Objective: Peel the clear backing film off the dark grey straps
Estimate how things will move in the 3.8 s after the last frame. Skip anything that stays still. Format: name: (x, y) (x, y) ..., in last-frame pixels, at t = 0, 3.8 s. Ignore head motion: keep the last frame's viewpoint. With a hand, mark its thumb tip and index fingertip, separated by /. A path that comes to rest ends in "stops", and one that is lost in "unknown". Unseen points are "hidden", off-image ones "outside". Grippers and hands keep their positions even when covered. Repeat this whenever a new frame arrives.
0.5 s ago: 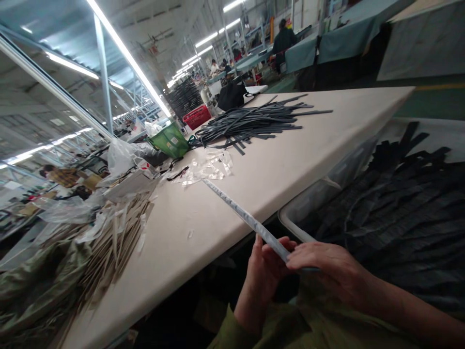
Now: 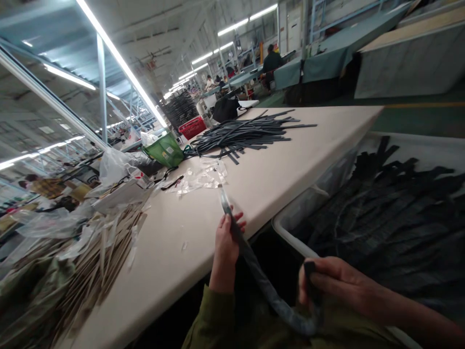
left hand: (229, 214)/(232, 210) (249, 268)/(256, 268)
right hand: (307, 271)/(301, 287) (236, 195)/(235, 196)

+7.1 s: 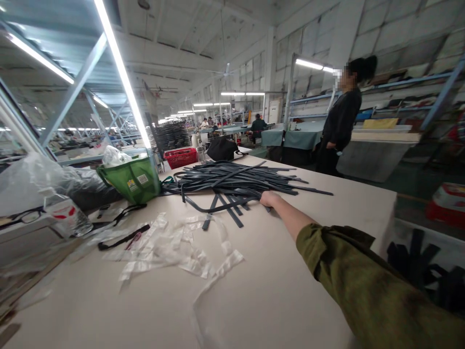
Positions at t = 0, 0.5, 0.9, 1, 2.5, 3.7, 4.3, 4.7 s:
bundle of dark grey straps: (243, 196) (268, 223) (329, 302) (351, 325) outside outside outside outside
right hand: (259, 203)/(262, 201) (271, 237)/(274, 237) (332, 326)/(345, 341) outside (389, 311)/(393, 315) unknown

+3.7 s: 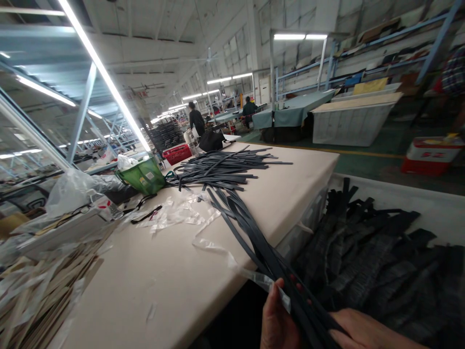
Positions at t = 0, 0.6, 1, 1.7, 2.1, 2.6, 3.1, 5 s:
long clear film strip: (231, 260) (238, 263) (234, 265) (250, 263) (234, 275) (256, 273) (248, 265) outside
bundle of dark grey straps: (280, 271) (280, 270) (280, 274) (282, 268) (299, 248) (336, 309) (342, 325) (294, 282)
left hand: (278, 282)/(283, 281) (283, 290)/(290, 289) (282, 290)/(288, 292) (303, 301)/(311, 296) (280, 291)/(285, 285) (306, 300)/(312, 304) (278, 273)/(281, 272) (312, 308)/(316, 305)

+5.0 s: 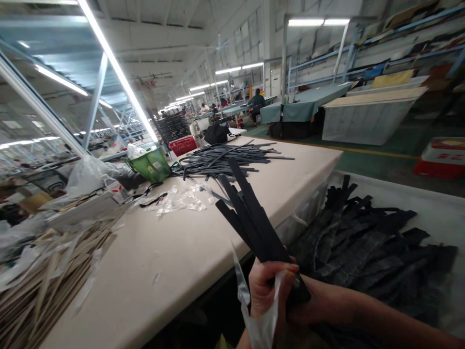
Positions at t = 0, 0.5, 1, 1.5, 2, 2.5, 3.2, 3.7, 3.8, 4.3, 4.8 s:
long clear film strip: (254, 320) outside outside outside outside outside outside outside outside outside outside
bundle of dark grey straps: (276, 257) (254, 332) outside (252, 342) (255, 336) (244, 342) (232, 337) (224, 336) (216, 342) (245, 337) (211, 342)
left hand: (286, 274)/(291, 273) (201, 345)/(208, 341) outside outside outside outside outside outside outside outside outside
right hand: (293, 327)/(275, 311) outside outside outside outside outside outside outside outside (255, 345)/(253, 344) outside

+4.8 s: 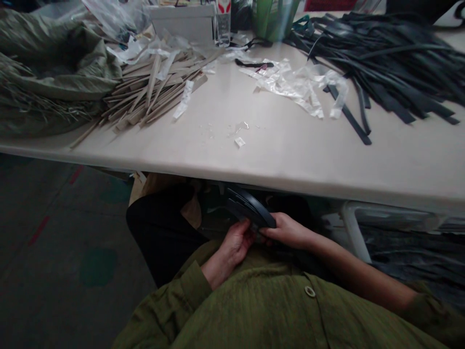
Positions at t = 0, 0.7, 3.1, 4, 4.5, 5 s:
long clear film strip: (254, 229) (254, 227) hidden (282, 266) (301, 213) (323, 236)
bundle of dark grey straps: (267, 221) (273, 222) (294, 243) (454, 245) (380, 209) (398, 211)
dark grey strap: hidden hidden hidden (282, 266) (301, 213) (323, 236)
left hand: (251, 217)/(249, 220) (251, 216)/(249, 219) (250, 219)/(252, 220) (215, 209)/(218, 205) (288, 248)/(285, 250) (297, 264)/(290, 258)
right hand: (263, 235)/(262, 233) (265, 232)/(261, 231) (275, 246)/(275, 245) (403, 248)/(386, 248) (365, 210)/(331, 185) (384, 206)/(355, 185)

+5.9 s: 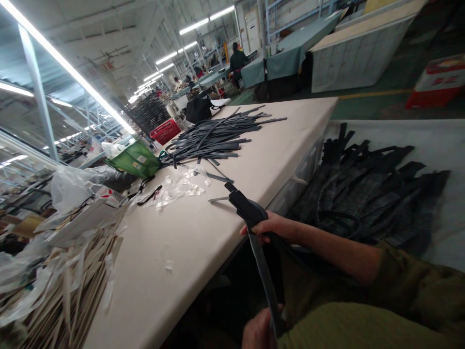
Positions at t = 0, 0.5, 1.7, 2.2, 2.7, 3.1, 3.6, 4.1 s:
long clear film strip: (265, 276) (282, 251) hidden hidden hidden hidden hidden hidden
bundle of dark grey straps: (260, 221) (294, 216) (379, 173) (399, 159) (354, 183) (261, 277) (262, 304) (268, 284)
dark grey strap: (265, 276) (282, 251) hidden hidden hidden hidden hidden hidden
dark grey strap: hidden hidden hidden hidden hidden (245, 301) (204, 300) outside
right hand: (255, 231)/(244, 233) (277, 226)/(271, 231) (356, 141)/(353, 143) (379, 124)/(380, 124) (337, 206)/(329, 209) (261, 305)/(267, 312) (273, 336)/(268, 322) (260, 301)/(261, 307)

